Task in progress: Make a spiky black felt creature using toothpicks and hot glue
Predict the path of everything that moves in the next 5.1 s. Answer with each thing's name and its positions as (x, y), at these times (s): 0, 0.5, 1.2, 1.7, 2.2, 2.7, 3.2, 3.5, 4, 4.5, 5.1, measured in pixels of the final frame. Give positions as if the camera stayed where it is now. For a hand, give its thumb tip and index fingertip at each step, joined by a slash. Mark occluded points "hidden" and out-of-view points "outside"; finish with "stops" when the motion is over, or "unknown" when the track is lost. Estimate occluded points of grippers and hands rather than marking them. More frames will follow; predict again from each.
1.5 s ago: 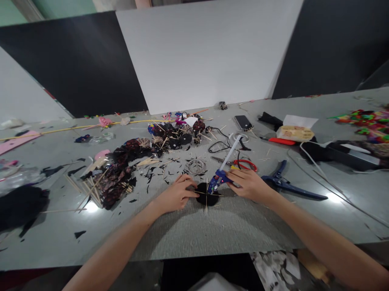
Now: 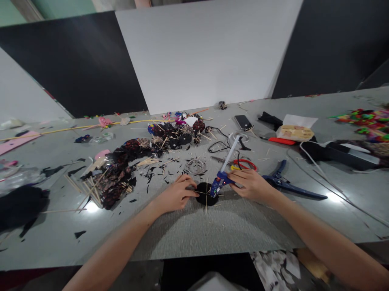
blue hot glue gun: (219, 181) (220, 182) (221, 183) (222, 183) (226, 165) (227, 158) (226, 159) (227, 157) (227, 156) (228, 158) (229, 163)
wooden toothpick: hidden hidden hidden hidden (173, 196) (173, 196) (173, 196) (173, 192) (174, 191) (173, 191) (194, 190)
left hand: (188, 195)/(200, 198) (188, 195)/(200, 198) (188, 195)/(200, 198) (189, 194)/(200, 198) (174, 173)/(180, 175) (172, 173)/(173, 170) (178, 196)/(179, 187) (178, 192)/(177, 185) (177, 189)/(177, 181) (177, 190)/(176, 182) (195, 183)/(190, 183)
right hand: (231, 182)/(224, 179) (231, 182)/(225, 180) (233, 183)/(226, 181) (234, 183)/(227, 181) (233, 171)/(231, 165) (232, 166)/(230, 158) (231, 166)/(229, 159) (231, 166)/(230, 159) (232, 165)/(231, 157) (231, 165)/(230, 158) (225, 169)/(228, 158)

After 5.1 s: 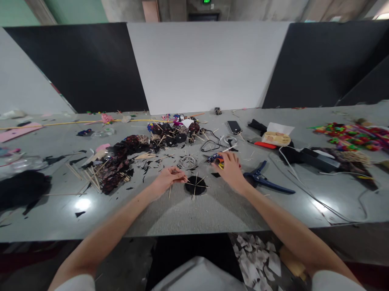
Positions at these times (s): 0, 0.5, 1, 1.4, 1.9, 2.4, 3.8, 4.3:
wooden toothpick: (185, 179) (194, 184) (198, 186) stops
left hand: (186, 174)/(182, 175) (192, 179)/(188, 184) (191, 176)/(193, 186) (175, 163)/(178, 164) (176, 165)/(178, 167) stops
right hand: (213, 165)/(217, 156) (200, 191)/(194, 189) (202, 189)/(199, 189) (206, 195)/(210, 198) (205, 196)/(205, 197) (204, 196)/(204, 197) (207, 196)/(207, 196) (210, 195)/(209, 196)

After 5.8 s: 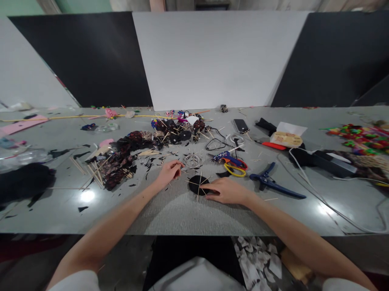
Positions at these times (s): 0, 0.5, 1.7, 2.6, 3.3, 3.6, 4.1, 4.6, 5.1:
blue hot glue gun: (222, 156) (222, 156) (222, 156) (222, 156) (224, 156) (224, 153) (222, 153) (211, 166) (210, 168)
wooden toothpick: hidden hidden hidden (166, 184) (166, 184) (166, 181) (167, 180) (181, 171) (183, 172)
left hand: (181, 165)/(183, 168) (181, 165)/(183, 168) (182, 166)/(184, 168) (182, 166)/(184, 168) (160, 152)/(163, 152) (167, 182)/(168, 179) (164, 179)/(164, 180) (178, 168)/(180, 170) (181, 170)/(183, 172)
right hand: (206, 198)/(199, 188) (206, 198)/(200, 188) (206, 197)/(200, 188) (216, 172)/(215, 172) (224, 162)/(232, 158) (225, 159)/(231, 155) (221, 162)/(227, 155) (217, 172)/(216, 162) (216, 174)/(212, 165)

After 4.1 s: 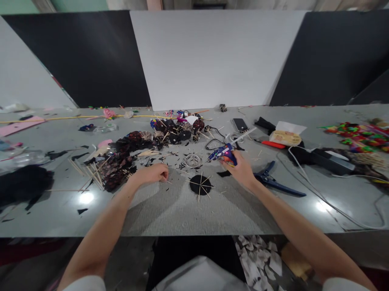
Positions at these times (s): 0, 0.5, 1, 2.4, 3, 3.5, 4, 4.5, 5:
blue hot glue gun: (222, 152) (212, 166) (210, 167) stops
wooden toothpick: (168, 180) (182, 171) stops
left hand: (164, 179)/(164, 180) (178, 168)/(181, 170) (182, 170)/(183, 172) stops
right hand: (221, 161)/(227, 155) (218, 171)/(216, 162) (217, 173)/(212, 165) stops

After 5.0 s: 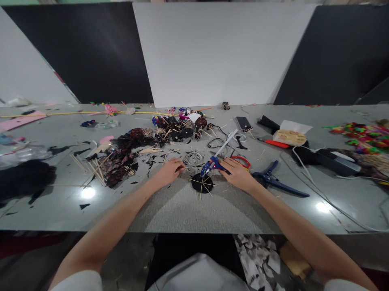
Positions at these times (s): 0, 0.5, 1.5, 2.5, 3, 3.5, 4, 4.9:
blue hot glue gun: (211, 164) (211, 164) (210, 163) (210, 163) (209, 162) (224, 149) (223, 150) (221, 151)
wooden toothpick: (187, 169) (186, 169) (187, 169) (187, 170) (187, 169) (187, 168) (191, 173) (197, 177)
left hand: (183, 168)/(185, 170) (183, 168)/(185, 170) (184, 168)/(186, 170) (184, 168)/(186, 170) (185, 169)/(186, 171) (182, 166)/(186, 166) (191, 168)/(191, 167) (197, 171)/(193, 171)
right hand: (220, 170)/(214, 162) (219, 170)/(213, 162) (218, 169)/(212, 162) (218, 169)/(212, 162) (217, 169)/(212, 161) (224, 159)/(226, 155) (223, 160)/(224, 158) (221, 160)/(222, 158)

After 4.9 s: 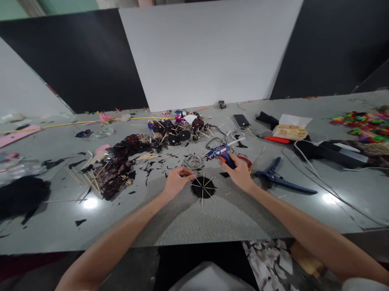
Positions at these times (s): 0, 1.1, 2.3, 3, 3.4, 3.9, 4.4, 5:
left hand: (196, 176)/(192, 175) (196, 176)/(194, 176) (196, 176)/(196, 176) (188, 187)/(201, 184) (187, 187)/(201, 185) (188, 186)/(202, 184) (190, 188)/(202, 188) (183, 171)/(185, 171)

